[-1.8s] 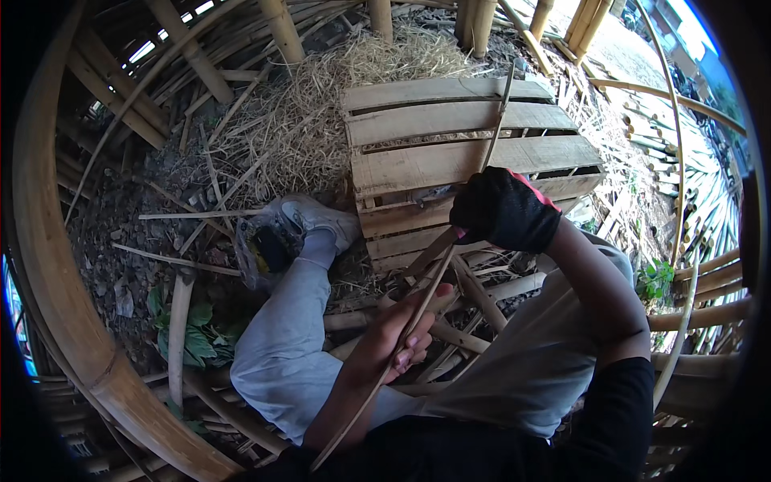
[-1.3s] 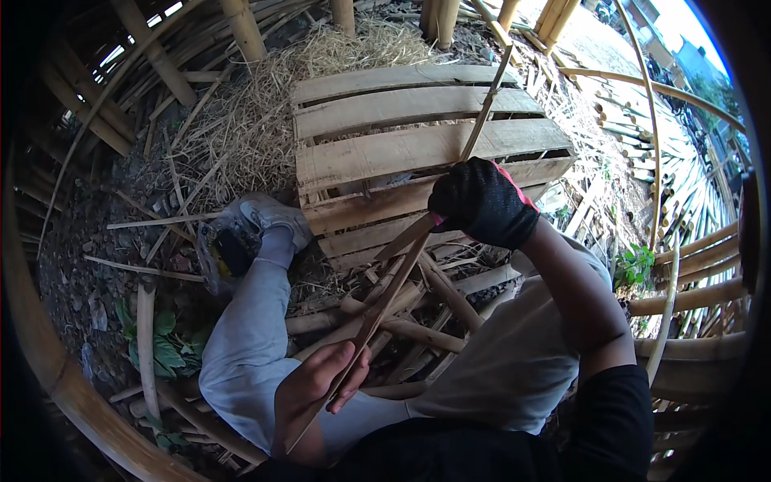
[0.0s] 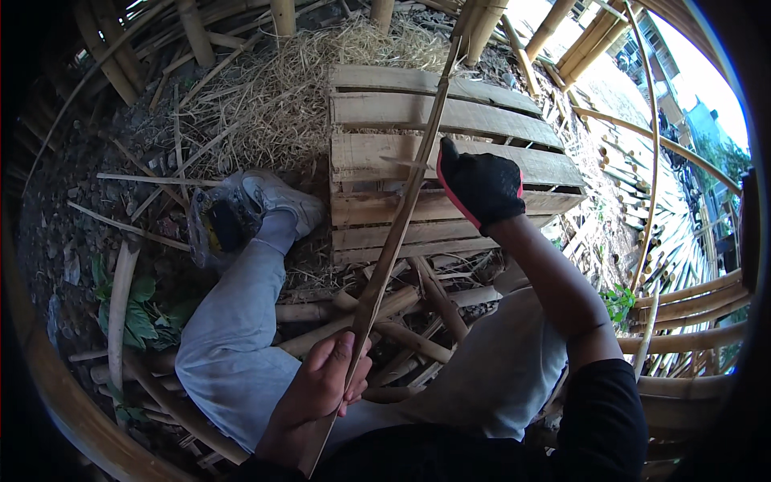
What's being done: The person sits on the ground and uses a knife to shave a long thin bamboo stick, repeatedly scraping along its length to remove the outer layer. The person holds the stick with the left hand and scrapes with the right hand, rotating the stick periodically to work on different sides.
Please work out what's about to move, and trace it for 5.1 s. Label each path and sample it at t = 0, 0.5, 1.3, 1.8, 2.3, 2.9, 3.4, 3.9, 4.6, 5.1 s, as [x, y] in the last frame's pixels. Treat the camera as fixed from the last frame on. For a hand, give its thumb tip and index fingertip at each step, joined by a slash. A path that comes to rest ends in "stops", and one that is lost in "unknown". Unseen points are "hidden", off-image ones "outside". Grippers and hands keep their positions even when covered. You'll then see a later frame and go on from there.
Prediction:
long thin bamboo stick: [401, 223] [397, 216] [344, 231] [324, 229] [327, 220] [328, 213] [314, 206] [322, 104] [483, 164] [472, 173]
knife with pink handle: [431, 169] [387, 182] [353, 178] [336, 172] [340, 182] [397, 195] [403, 193] [471, 166] [529, 136] [503, 151]
left hand: [348, 332]/[366, 360] [344, 338]/[354, 360] [308, 318]/[349, 332] [287, 309]/[325, 323] [293, 305]/[332, 304] [331, 309]/[350, 299] [306, 250]/[313, 260] [330, 243]/[318, 239] [385, 317]/[385, 299] [401, 223]/[372, 187]
right hand: [436, 166]/[445, 154] [410, 212]/[397, 190] [347, 208]/[335, 222] [327, 197]/[314, 194] [327, 197]/[320, 214] [408, 239]/[386, 210] [412, 230]/[389, 200] [468, 171]/[447, 201] [526, 118]/[494, 125] [489, 144]/[463, 158]

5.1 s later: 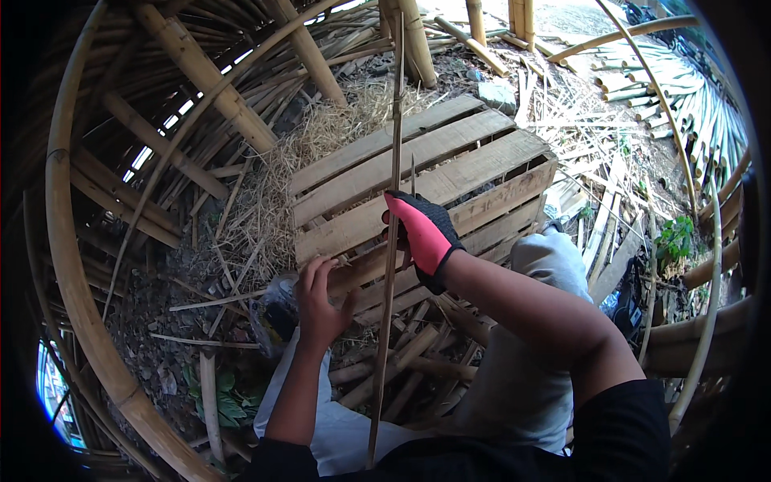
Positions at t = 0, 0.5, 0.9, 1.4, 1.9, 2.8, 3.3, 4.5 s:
long thin bamboo stick: [394, 223] [405, 234] [415, 223] [423, 226] [435, 222] [284, 217] [304, 304] [287, 337]
knife with pink handle: [413, 187] [427, 178] [443, 158] [450, 168] [456, 213] [395, 188] [489, 206] [494, 222]
slatted wooden crate: [419, 202] [413, 200] [406, 189] [408, 183] [416, 202] [392, 213] [389, 219] [387, 242]
left hand: [361, 287]/[333, 268] [354, 228]/[319, 198] [323, 194]/[300, 168] [319, 181]/[296, 158] [349, 244]/[317, 214] [336, 289]/[337, 300] [297, 283]/[302, 286] [293, 315]/[283, 318]
right hand: [390, 193]/[385, 212] [402, 187]/[399, 211] [415, 167]/[410, 188] [426, 175]/[420, 194] [439, 162]/[431, 186] [393, 184]/[413, 201] [414, 249]/[425, 237] [424, 270]/[433, 267]

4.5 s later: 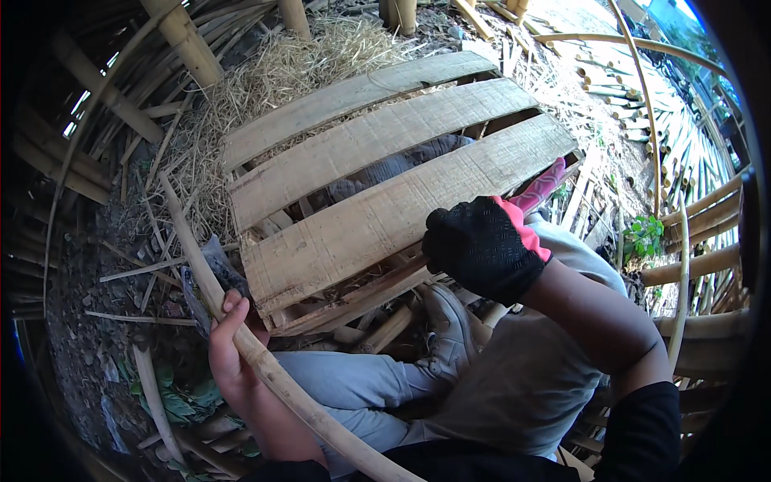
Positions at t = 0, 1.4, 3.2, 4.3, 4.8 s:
long thin bamboo stick: [241, 335] [371, 146] [255, 253] [209, 269] [156, 260]
knife with pink handle: [530, 196] hidden hidden [343, 199] [383, 132]
slatted wooden crate: [392, 205] [437, 184] [394, 194] [372, 207] [375, 198]
left hand: [246, 303]/[231, 306] [343, 329]/[367, 306] [255, 283]/[266, 281] [211, 291]/[219, 268] [191, 335]/[199, 300]
right hand: [432, 245]/[444, 242] [451, 53]/[436, 59] [401, 168]/[415, 162] [339, 200]/[365, 192] [358, 140]/[383, 138]

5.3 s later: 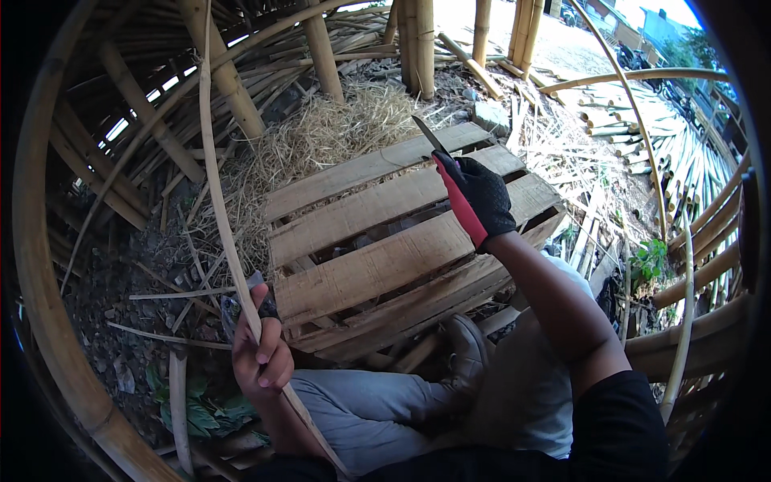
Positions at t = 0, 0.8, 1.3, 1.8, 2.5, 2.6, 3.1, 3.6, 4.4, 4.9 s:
long thin bamboo stick: [229, 247] [351, 237] [353, 256] [375, 255] [375, 246] [386, 254] [382, 267] [388, 274] [390, 272] [399, 272]
knife with pink handle: [438, 147] [434, 171] [443, 204] [443, 202] [385, 235] [388, 274] [381, 266] [382, 291] [394, 287] [400, 284]
left hand: [257, 337]/[259, 283] [334, 334]/[358, 329] [362, 326]/[364, 310] [387, 309]/[383, 306] [361, 322]/[376, 336] [369, 325]/[383, 340] [365, 325]/[380, 343] [370, 329]/[385, 348] [375, 320]/[387, 333] [383, 323]/[394, 339]
right hand: [441, 158]/[449, 176] [429, 186]/[435, 180] [431, 208]/[445, 214] [436, 204]/[448, 208] [390, 246]/[394, 238] [391, 267]/[394, 256] [394, 248]/[391, 228] [388, 248]/[406, 244] [407, 302]/[427, 283] [414, 280]/[435, 269]

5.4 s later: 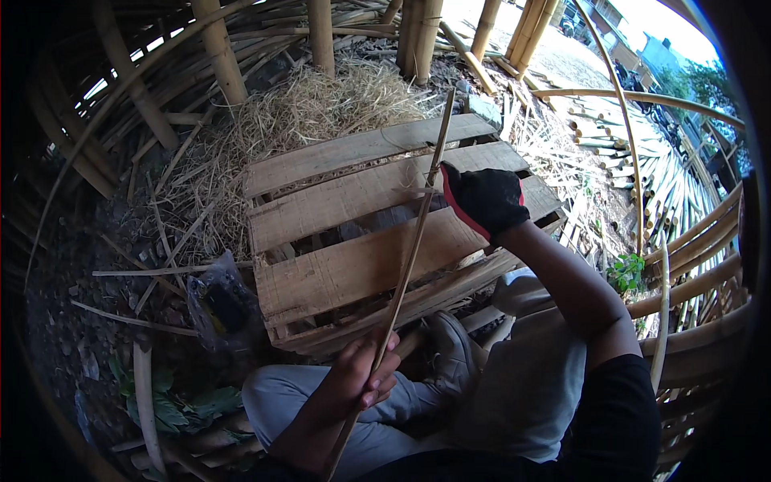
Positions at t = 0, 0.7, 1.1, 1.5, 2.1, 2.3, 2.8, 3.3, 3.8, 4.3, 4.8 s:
knife with pink handle: [434, 192] [428, 179] [400, 254] [423, 273] [394, 282] [391, 287] [391, 286] [399, 278] [400, 280] [390, 300] [413, 236]
right hand: [433, 184]/[461, 209] [438, 171]/[465, 195] [411, 258]/[458, 255] [439, 282]/[454, 264] [412, 280]/[450, 275] [408, 288]/[447, 280] [410, 294]/[443, 283] [408, 257]/[443, 274] [413, 260]/[433, 271] [406, 255]/[440, 275] [419, 223]/[445, 246]

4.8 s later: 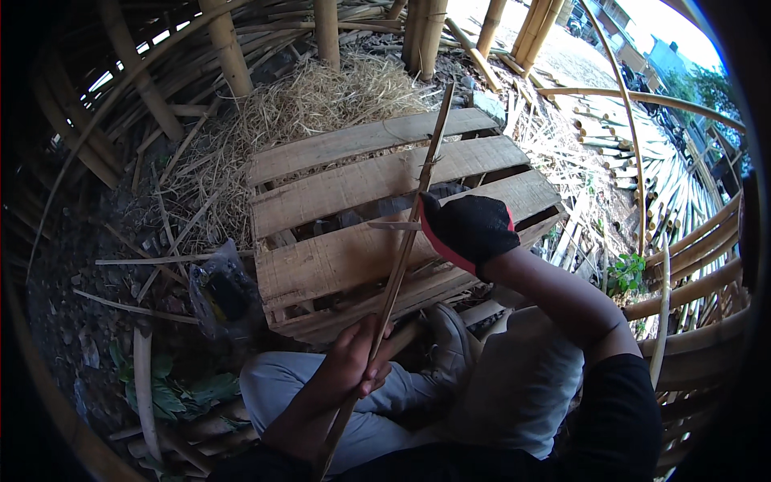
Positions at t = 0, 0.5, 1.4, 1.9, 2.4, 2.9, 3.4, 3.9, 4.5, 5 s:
long thin bamboo stick: [400, 265] [405, 267] [391, 255] [392, 248] [397, 251] [397, 251] [392, 261] [389, 267] [388, 261] [389, 252]
knife with pink handle: [412, 227] [435, 188] [391, 246] [408, 201] [421, 166] [419, 160] [376, 308] [423, 183] [402, 213] [394, 243]
right hand: [419, 214]/[444, 238] [439, 167]/[465, 199] [409, 250]/[428, 242] [422, 211]/[432, 207] [429, 190]/[425, 180] [422, 179]/[432, 176] [395, 300]/[418, 290] [429, 194]/[439, 197] [411, 208]/[431, 212] [403, 254]/[428, 244]

